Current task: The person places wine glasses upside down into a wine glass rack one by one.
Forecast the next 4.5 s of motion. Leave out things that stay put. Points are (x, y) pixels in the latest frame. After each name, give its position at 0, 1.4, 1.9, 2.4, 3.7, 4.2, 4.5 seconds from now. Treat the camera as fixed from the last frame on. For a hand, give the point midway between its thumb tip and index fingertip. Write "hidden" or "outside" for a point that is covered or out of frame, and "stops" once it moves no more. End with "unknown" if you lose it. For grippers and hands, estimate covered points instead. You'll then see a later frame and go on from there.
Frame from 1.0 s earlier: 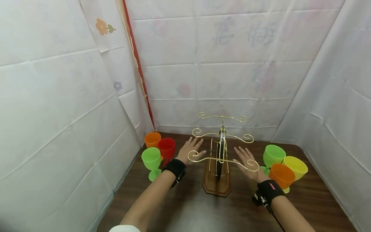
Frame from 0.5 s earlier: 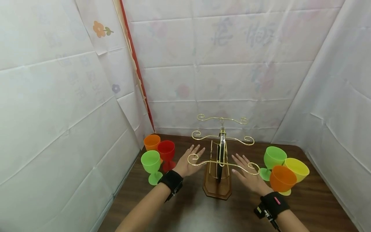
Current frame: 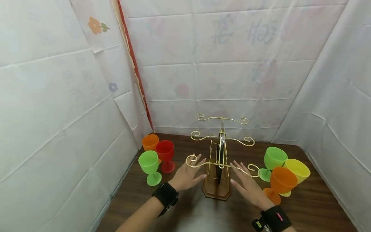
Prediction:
left hand: (201, 168) (166, 162) (137, 163) (134, 170) (142, 169) (145, 166) (145, 166)

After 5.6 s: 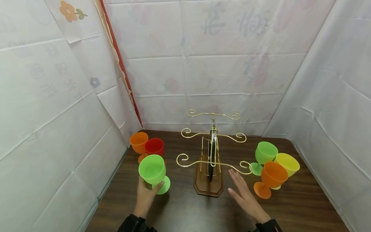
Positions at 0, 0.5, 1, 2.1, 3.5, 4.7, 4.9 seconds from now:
green plastic goblet: (153, 172) (173, 180) (197, 189) (213, 199) (207, 211) stops
left hand: (152, 175) (171, 182) (191, 191) (207, 200) (199, 206) (197, 213) (197, 212)
right hand: (225, 180) (220, 186) (216, 188) (210, 196) (201, 230) outside (215, 224)

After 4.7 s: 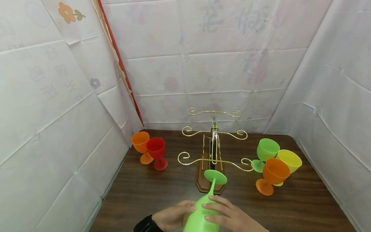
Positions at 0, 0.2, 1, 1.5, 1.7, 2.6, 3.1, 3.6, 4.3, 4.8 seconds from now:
green plastic goblet: (206, 208) (207, 208) (206, 195) (209, 195) (209, 195) (207, 198) (193, 190) (168, 174) (176, 166) (186, 164)
left hand: (199, 211) (199, 210) (199, 200) (201, 203) (201, 203) (201, 202) (188, 193) (164, 180) (171, 171) (180, 169)
right hand: (205, 230) (217, 222) (207, 201) (205, 201) (205, 201) (203, 203) (202, 197) (201, 173) (202, 169) (203, 168)

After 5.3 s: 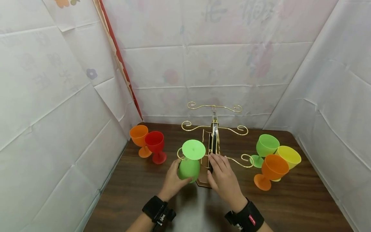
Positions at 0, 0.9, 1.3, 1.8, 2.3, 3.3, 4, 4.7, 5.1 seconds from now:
green plastic goblet: (191, 163) (182, 161) (183, 159) (186, 160) (188, 159) stops
left hand: (184, 168) (176, 166) (176, 165) (179, 167) (180, 165) (147, 157) (151, 151) (151, 148) (149, 151)

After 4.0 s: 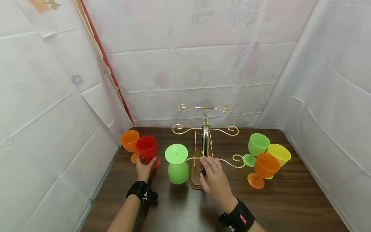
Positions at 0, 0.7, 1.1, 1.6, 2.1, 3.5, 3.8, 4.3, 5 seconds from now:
red plastic goblet: (148, 150) (147, 150) (144, 153) (140, 161) (143, 173) (171, 182) (180, 182) (197, 187) (198, 196)
left hand: (143, 156) (143, 153) (141, 156) (138, 164) (140, 176) (168, 185) (176, 185) (191, 191) (182, 189)
right hand: (196, 166) (196, 166) (197, 167) (197, 167) (197, 167) (196, 167) (198, 173) (194, 189) (195, 197)

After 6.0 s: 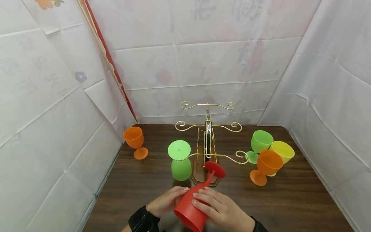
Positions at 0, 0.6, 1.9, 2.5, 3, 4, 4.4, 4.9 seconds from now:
red plastic goblet: (197, 202) (197, 202) (193, 188) (201, 190) (201, 190) (201, 191) (195, 192) (172, 180)
left hand: (187, 194) (190, 196) (184, 187) (194, 195) (194, 195) (193, 195) (188, 195) (168, 186)
right hand: (190, 212) (191, 214) (205, 192) (199, 195) (199, 195) (199, 197) (196, 198) (195, 177)

